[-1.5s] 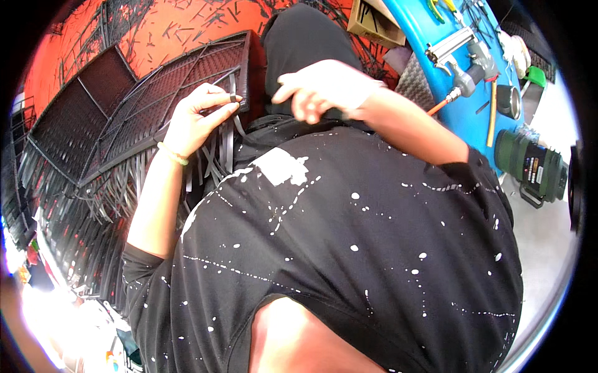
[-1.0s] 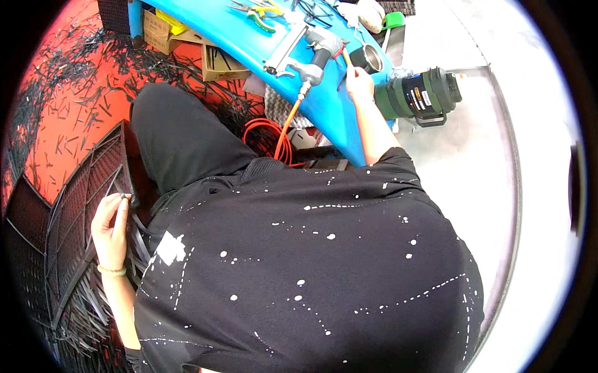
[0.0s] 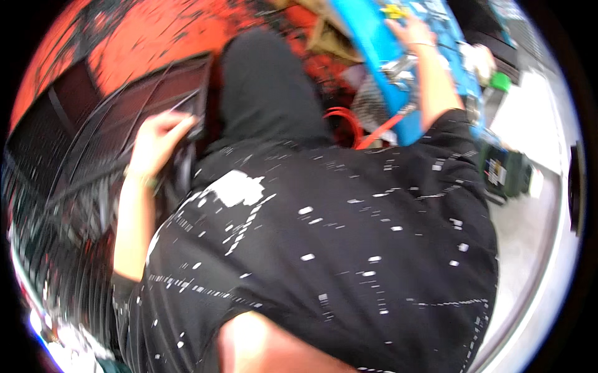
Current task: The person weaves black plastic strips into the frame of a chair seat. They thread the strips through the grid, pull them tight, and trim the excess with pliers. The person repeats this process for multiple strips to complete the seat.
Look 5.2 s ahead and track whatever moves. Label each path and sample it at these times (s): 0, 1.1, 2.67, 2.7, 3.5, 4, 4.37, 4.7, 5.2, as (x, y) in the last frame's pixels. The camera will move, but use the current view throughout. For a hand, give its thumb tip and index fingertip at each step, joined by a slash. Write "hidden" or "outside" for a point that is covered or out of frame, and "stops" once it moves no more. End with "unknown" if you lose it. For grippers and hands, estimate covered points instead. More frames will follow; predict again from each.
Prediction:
yellow-handled cutting pliers: (396, 11) (396, 11) (399, 9) (400, 11) outside (184, 114) (188, 107) (225, 111) (212, 118)
left hand: (192, 124)/(191, 124) (188, 120)/(188, 119) (187, 122)/(186, 124) (187, 121)/(187, 122) (179, 103)/(185, 112) (155, 104)/(175, 97) (174, 86)/(184, 89) (189, 121)/(191, 121) (189, 124)/(193, 123)
right hand: (389, 23)/(408, 15) (409, 19)/(412, 23) (411, 17)/(415, 20) (409, 17)/(414, 20) outside (200, 115)/(190, 126) (220, 81)/(205, 124) (233, 113)/(249, 122) (224, 131)/(247, 118)

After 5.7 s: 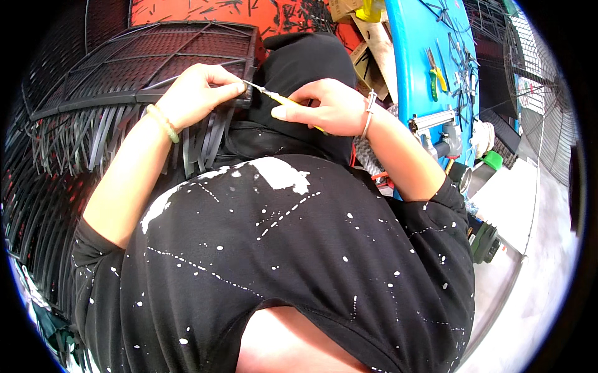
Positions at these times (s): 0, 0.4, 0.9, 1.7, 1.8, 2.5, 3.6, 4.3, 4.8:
yellow-handled cutting pliers: (282, 101) (283, 100) (370, 53) (449, 92) (449, 92) hidden hidden hidden hidden
left hand: (240, 90)/(241, 89) (242, 89)/(242, 90) (242, 89)/(240, 87) (233, 88)/(237, 72) (234, 87)/(239, 71) (230, 99)/(237, 87) (228, 98)/(228, 92) (218, 95)/(221, 88) (222, 98)/(228, 89)
right hand: (278, 117)/(294, 112) (278, 115)/(294, 111) (363, 53)/(358, 48) (307, 84)/(297, 86) (260, 112)/(249, 121) (243, 89)/(227, 114) (242, 91)/(216, 118) stops

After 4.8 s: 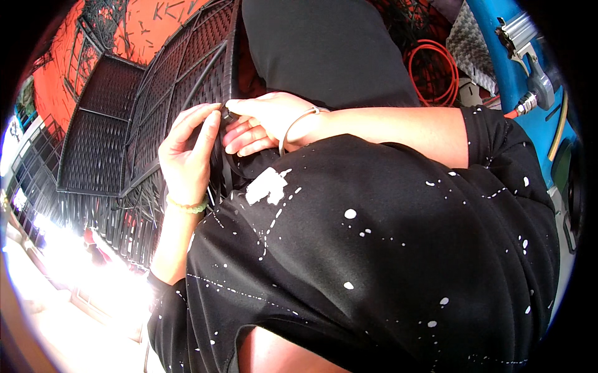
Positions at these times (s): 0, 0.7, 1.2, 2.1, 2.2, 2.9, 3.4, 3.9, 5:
left hand: (215, 120)/(215, 107) (215, 117)/(212, 110) (212, 114)/(212, 105) (213, 118)/(214, 110) (213, 118)/(214, 110) (216, 118)/(218, 108) (214, 134)/(215, 117) (220, 132)/(223, 114) (222, 134)/(219, 115)

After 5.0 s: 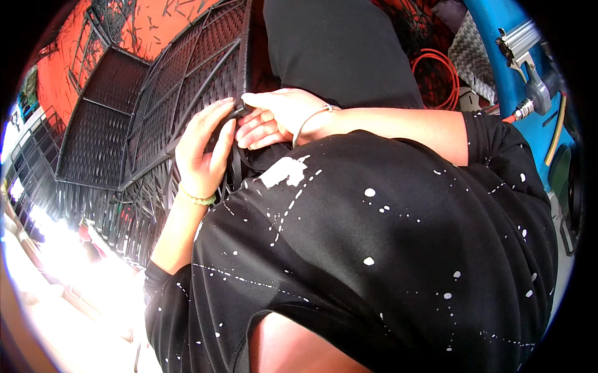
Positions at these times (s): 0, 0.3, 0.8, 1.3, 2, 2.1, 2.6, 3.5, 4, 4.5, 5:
black woven chair frame: (161, 103) (160, 100) (153, 113) (154, 107) (136, 122) (135, 121) (145, 109) (157, 100) (158, 98) (156, 99) (153, 96)
left hand: (231, 121)/(231, 101) (237, 118)/(241, 95) (210, 120)/(200, 106) (221, 80)/(205, 74) (194, 104)/(177, 101) (196, 102)/(178, 98) (227, 76)/(207, 74) (252, 62)/(235, 58) (254, 62)/(236, 55) (251, 77)/(232, 69) (195, 86)/(172, 72)
right hand: (244, 92)/(240, 123) (244, 93)/(242, 122) (244, 98)/(257, 103) (273, 54)/(288, 28) (227, 56)/(265, 27) (230, 47)/(268, 33) (282, 5)/(308, 27) (308, 11)/(316, 31) (306, 2)/(318, 26) (304, 22)/(320, 38) outside/(307, 20)

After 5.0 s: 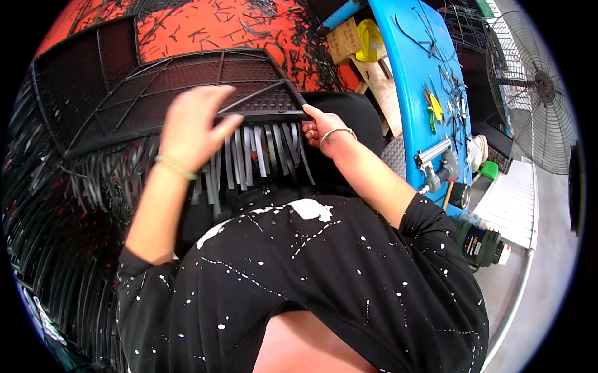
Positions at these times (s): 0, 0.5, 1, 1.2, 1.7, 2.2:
black woven chair frame: (154, 98) (166, 85) (153, 102) (150, 109) (171, 86) (178, 74)
left hand: (227, 115)/(220, 91) (137, 168)/(133, 153) (150, 172)/(142, 165) (149, 176)/(141, 169) (155, 171)/(157, 174) (125, 178)/(130, 177)
right hand: (303, 104)/(305, 122) (307, 56)/(313, 68) (294, 65)/(297, 70) (333, 70)/(329, 75) (449, 141)/(441, 148) (441, 157)/(433, 165)

